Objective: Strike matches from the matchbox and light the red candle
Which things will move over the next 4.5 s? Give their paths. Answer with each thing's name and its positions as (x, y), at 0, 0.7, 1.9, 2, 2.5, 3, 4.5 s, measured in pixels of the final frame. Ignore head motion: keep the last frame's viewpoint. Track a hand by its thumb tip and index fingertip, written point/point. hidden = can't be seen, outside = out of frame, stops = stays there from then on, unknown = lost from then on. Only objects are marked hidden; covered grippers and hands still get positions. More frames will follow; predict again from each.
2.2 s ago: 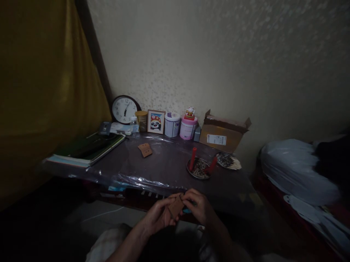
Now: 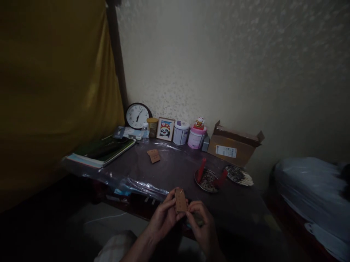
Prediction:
brown matchbox: (181, 202) (183, 201) (183, 199) (185, 200) (180, 214) stops
wooden matchstick: hidden hidden (207, 197) (206, 197) (199, 201) (192, 206) (186, 213)
left hand: (176, 199)/(177, 189) (179, 196)/(180, 193) (181, 202)/(182, 195) (182, 202)/(183, 197) (175, 216)/(178, 211) (175, 217)/(178, 211) (174, 218)/(176, 213)
right hand: (188, 211)/(189, 214) (192, 208)/(192, 211) (203, 200)/(206, 193) (201, 199)/(204, 193) (204, 201)/(202, 198) (202, 212)/(197, 208) (193, 224)/(188, 219)

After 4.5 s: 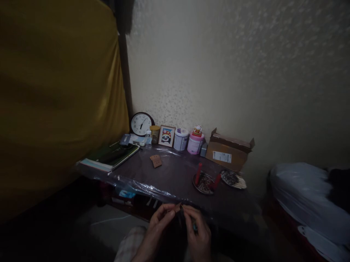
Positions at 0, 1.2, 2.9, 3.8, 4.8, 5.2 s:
brown matchbox: (177, 209) (175, 204) (162, 206) (159, 209) stops
wooden matchstick: (182, 207) (191, 199) (201, 194) (206, 188) (208, 181) (209, 176)
left hand: (173, 211)/(174, 208) (171, 208)/(173, 205) (155, 209)/(158, 205) (152, 211)/(156, 208) stops
right hand: (188, 216)/(184, 212) (197, 202)/(195, 201) (208, 197)/(206, 197) (211, 190)/(210, 191) (213, 183)/(212, 183) (213, 179)/(214, 180)

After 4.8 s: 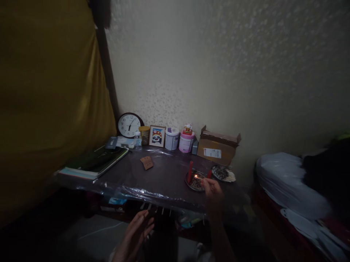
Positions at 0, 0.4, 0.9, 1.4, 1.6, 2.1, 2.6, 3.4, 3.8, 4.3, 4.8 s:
wooden matchstick: (200, 178) (200, 173) (200, 168) (199, 163) (198, 162) (196, 161) (196, 162) (196, 162) (195, 162) (199, 158) (189, 171)
right hand: (203, 179)/(204, 180) (204, 175)/(205, 176) (203, 170)/(205, 170) (203, 164)/(204, 166) (202, 163)/(202, 165) (200, 162)/(200, 164) (199, 162)/(199, 164) (199, 162)/(199, 164) (199, 163)/(199, 164) (204, 159)/(204, 160) (197, 170)/(196, 173)

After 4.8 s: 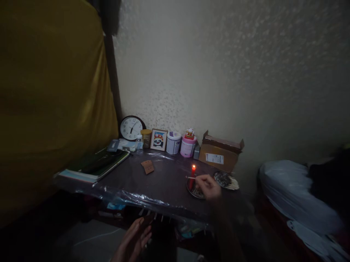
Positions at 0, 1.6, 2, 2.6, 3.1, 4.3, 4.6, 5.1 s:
brown matchbox: (147, 221) hidden hidden hidden (178, 202) (175, 207) stops
wooden matchstick: (191, 178) (235, 185) hidden hidden hidden hidden hidden hidden
right hand: (200, 176)/(198, 180) (239, 185)/(239, 188) (240, 182)/(240, 184) (181, 200)/(179, 203) (180, 208)/(180, 203) (178, 210)/(177, 206) stops

